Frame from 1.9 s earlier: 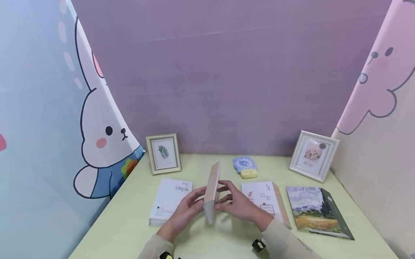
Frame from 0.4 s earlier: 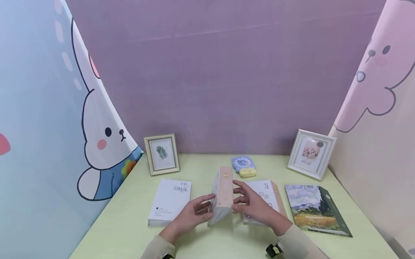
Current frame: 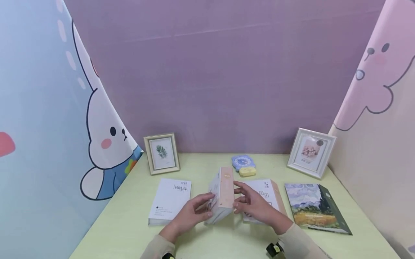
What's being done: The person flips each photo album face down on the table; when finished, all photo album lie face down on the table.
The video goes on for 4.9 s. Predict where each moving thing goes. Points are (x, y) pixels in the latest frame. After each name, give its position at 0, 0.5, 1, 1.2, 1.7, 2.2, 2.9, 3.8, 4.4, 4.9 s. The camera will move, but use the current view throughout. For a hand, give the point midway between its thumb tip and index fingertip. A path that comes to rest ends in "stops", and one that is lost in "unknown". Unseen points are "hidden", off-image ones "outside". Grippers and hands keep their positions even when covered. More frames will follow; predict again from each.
right hand: (232, 193) (233, 194) (233, 196) (232, 197) (233, 197) (233, 200) (233, 204) (232, 207) stops

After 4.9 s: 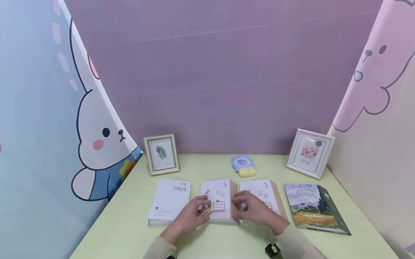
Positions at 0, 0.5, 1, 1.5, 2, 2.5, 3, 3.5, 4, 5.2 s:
left hand: (209, 211) (207, 206) (193, 197) (167, 191) (152, 192) (150, 193) (154, 196) (155, 196) (155, 194) (154, 191)
right hand: (232, 209) (229, 203) (219, 198) (208, 199) (195, 204) (183, 213) (182, 218) (179, 223) (179, 223) (175, 211)

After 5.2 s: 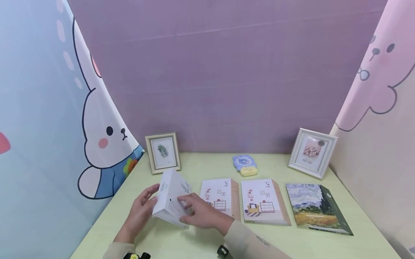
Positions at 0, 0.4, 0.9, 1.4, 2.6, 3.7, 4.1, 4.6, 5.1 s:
left hand: (156, 190) (160, 193) (167, 194) (170, 193) (171, 199) (170, 200) stops
right hand: (177, 210) (177, 202) (181, 193) (182, 193) (187, 194) (186, 202) stops

